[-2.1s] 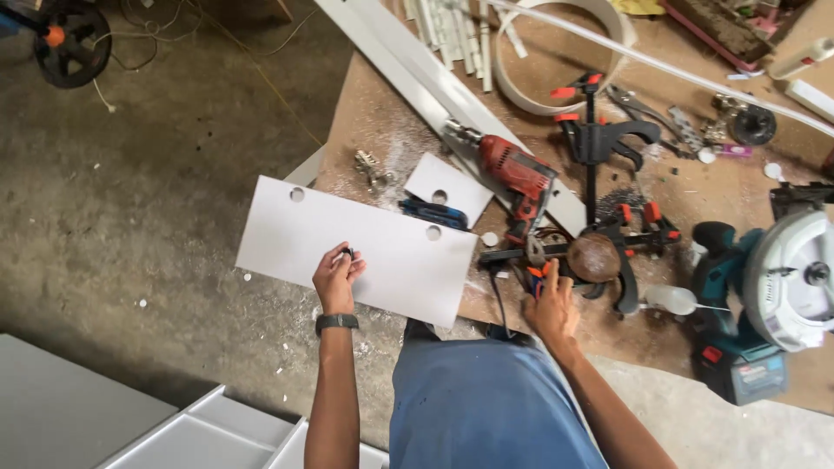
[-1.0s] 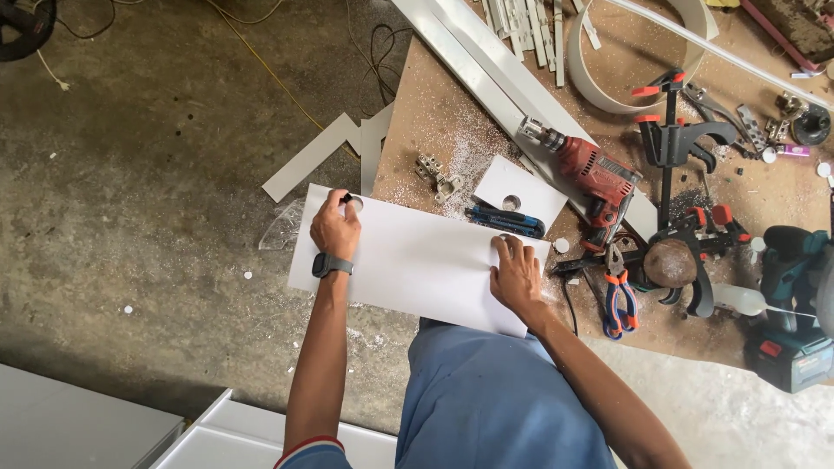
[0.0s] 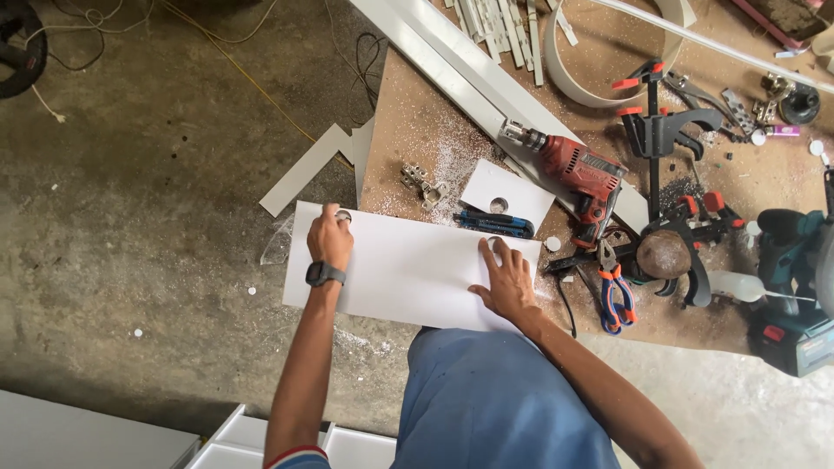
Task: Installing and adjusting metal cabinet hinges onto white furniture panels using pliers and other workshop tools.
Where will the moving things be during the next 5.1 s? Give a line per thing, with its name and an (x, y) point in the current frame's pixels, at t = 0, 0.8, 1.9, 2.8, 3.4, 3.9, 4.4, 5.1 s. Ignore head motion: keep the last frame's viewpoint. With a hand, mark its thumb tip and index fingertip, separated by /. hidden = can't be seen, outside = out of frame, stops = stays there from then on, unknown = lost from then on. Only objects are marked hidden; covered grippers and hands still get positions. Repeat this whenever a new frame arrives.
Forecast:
right hand: (471, 291)/(485, 241) (501, 301)/(546, 257) (503, 300)/(550, 256) (503, 299)/(549, 255) (504, 298)/(550, 254) (504, 297)/(549, 253) (504, 296)/(550, 251) (505, 236)/(510, 215)

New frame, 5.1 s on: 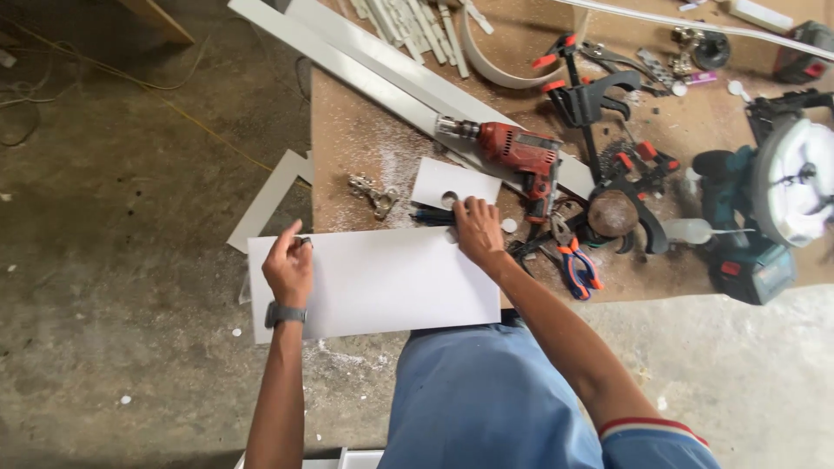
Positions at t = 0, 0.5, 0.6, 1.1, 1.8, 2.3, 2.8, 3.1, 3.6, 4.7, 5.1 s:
small black piece: (302, 242) (446, 313) (480, 315) (530, 348) (507, 294) stops
blue and black utility knife: (448, 218) (534, 274) (546, 286) (597, 323) (567, 332) (537, 320) (529, 315) (531, 314) (526, 311) (520, 313) (508, 311)
left hand: (309, 247)/(302, 231) (445, 313)/(438, 301) (478, 317)/(473, 305) (534, 352)/(530, 345) (507, 297)/(505, 292) (502, 284)/(503, 280) (510, 277)/(504, 275) (506, 280)/(502, 273) (500, 278)/(497, 276) stops
right hand: (456, 226)/(456, 204) (549, 267)/(519, 261) (537, 305)/(538, 282) (599, 317)/(589, 312) (565, 322)/(551, 321) (535, 316)/(528, 292) (530, 313)/(523, 290) (531, 311)/(524, 288) (529, 307)/(518, 288) (517, 314)/(518, 290) (504, 315)/(513, 300)

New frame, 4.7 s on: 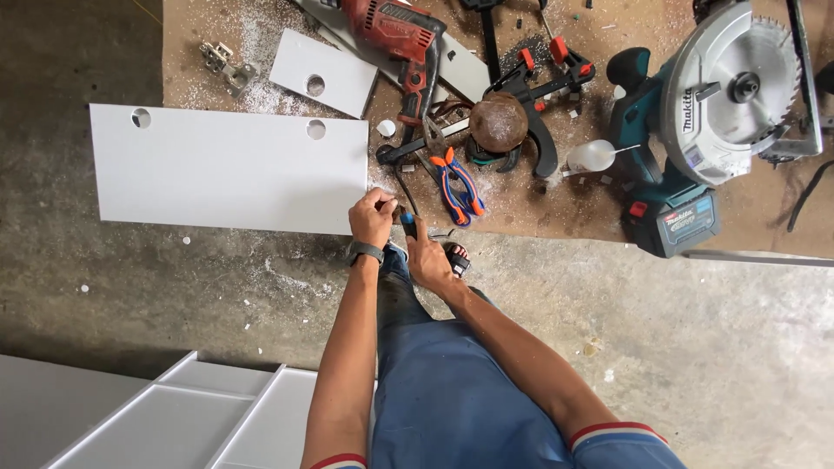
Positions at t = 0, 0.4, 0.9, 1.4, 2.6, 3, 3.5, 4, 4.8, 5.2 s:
right hand: (408, 238)/(416, 214) (405, 241)/(419, 228) (408, 234)/(414, 233) (407, 235)/(416, 224) (407, 229)/(418, 221) (404, 227)/(413, 221) (406, 229)/(413, 223) (405, 230)/(412, 221) (401, 233)/(413, 230) (401, 228)/(415, 223)

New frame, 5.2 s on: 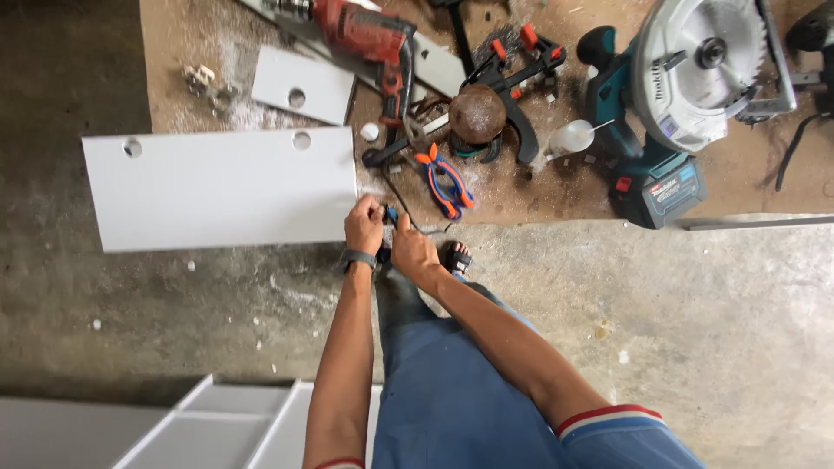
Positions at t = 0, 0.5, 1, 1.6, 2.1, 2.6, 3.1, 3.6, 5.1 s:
small black piece: (382, 211) (382, 212) (386, 217) (358, 215) (160, 200) (180, 164) (180, 161) (185, 160) hidden
blue and black utility knife: (400, 231) (403, 230) (404, 231) (424, 227) (511, 215) (522, 214) (527, 210) (489, 215) (489, 215)
left hand: (381, 211)/(374, 215) (382, 208)/(376, 213) (385, 210)/(381, 211) (363, 216)/(353, 212) (159, 198)/(158, 202) (178, 162)/(178, 169) (183, 170)/(180, 167) (193, 174)/(188, 172) (198, 179)/(183, 165)
right hand: (393, 234)/(405, 227) (398, 233)/(409, 226) (399, 241)/(409, 230) (420, 232)/(429, 215) (500, 216)/(515, 204) (508, 211)/(535, 207) (512, 216)/(543, 211) (400, 205)/(410, 176) (360, 202)/(399, 163)

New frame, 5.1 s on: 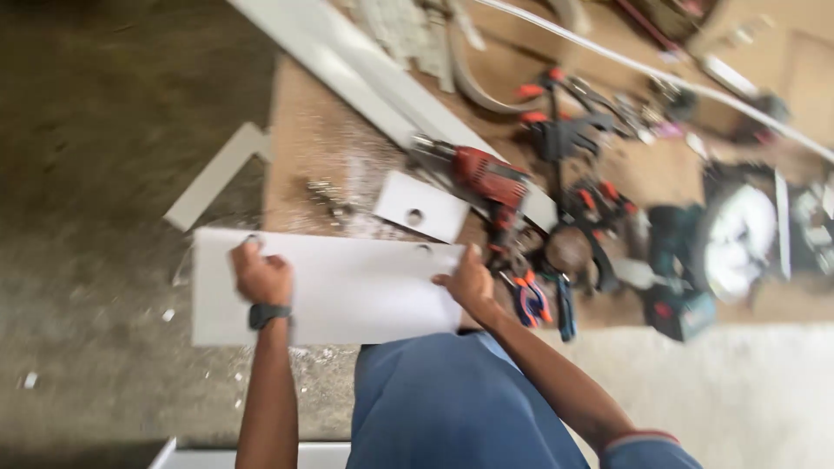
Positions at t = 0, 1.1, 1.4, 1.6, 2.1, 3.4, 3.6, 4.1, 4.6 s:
white panel with two round holes: (328, 289) (317, 282) (300, 280) (303, 281) (303, 285) (296, 289) (296, 290) (300, 289) (328, 297)
orange and blue pliers: (525, 287) (252, 245) (227, 239) (225, 241) (221, 246) hidden hidden hidden (380, 226)
left hand: (269, 257)/(258, 244) (253, 296)/(234, 300) (248, 297)/(234, 297) (251, 295)/(233, 297) (254, 297)/(234, 298) (252, 299)/(232, 300) (252, 300)/(232, 300) (255, 300)/(238, 300) (290, 272)/(262, 251)
right hand: (431, 281)/(470, 248) (307, 252)/(253, 230) (255, 239)/(241, 236) (246, 240)/(243, 235) (240, 239)/(247, 236) (240, 255)/(239, 244) (247, 256)/(238, 245) (248, 255)/(245, 246) (407, 284)/(406, 230)

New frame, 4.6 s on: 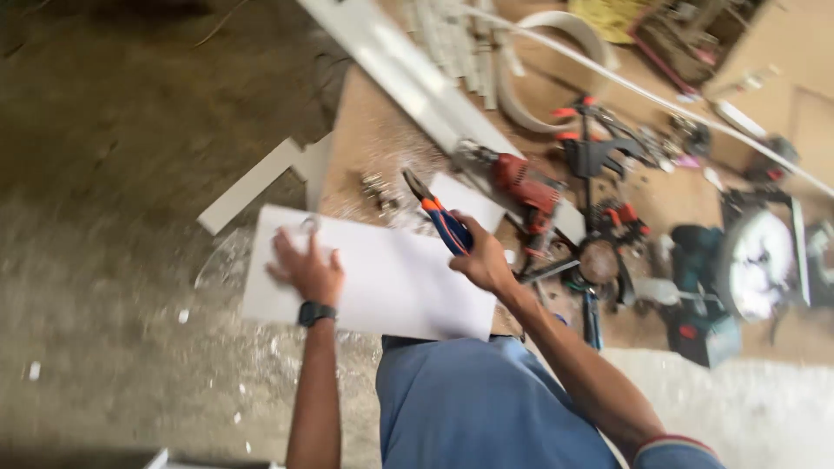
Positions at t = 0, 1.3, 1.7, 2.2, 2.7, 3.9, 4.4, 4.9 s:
white panel with two round holes: (373, 275) (437, 276) (424, 273) (400, 273) (368, 268) (479, 251) hidden hidden
orange and blue pliers: (435, 210) (688, 290) (648, 285) (509, 241) (480, 243) (732, 260) outside (764, 297)
compartment box of metal hinges: (697, 33) (697, 33) (697, 33) (697, 33) (697, 33) (697, 33) (697, 33) outside
left hand: (335, 253)/(314, 229) (472, 265)/(463, 247) (466, 263)/(459, 248) (466, 266)/(455, 238) (456, 266)/(445, 236) (537, 166)/(537, 155) (652, 108)/(674, 75) (638, 85)/(654, 67)
right hand: (455, 264)/(458, 216) (688, 331)/(669, 297) (663, 325)/(645, 315) (533, 251)/(510, 218) (499, 246)/(490, 220) (737, 300)/(702, 257) (812, 293)/(821, 257) (742, 315)/(755, 288)

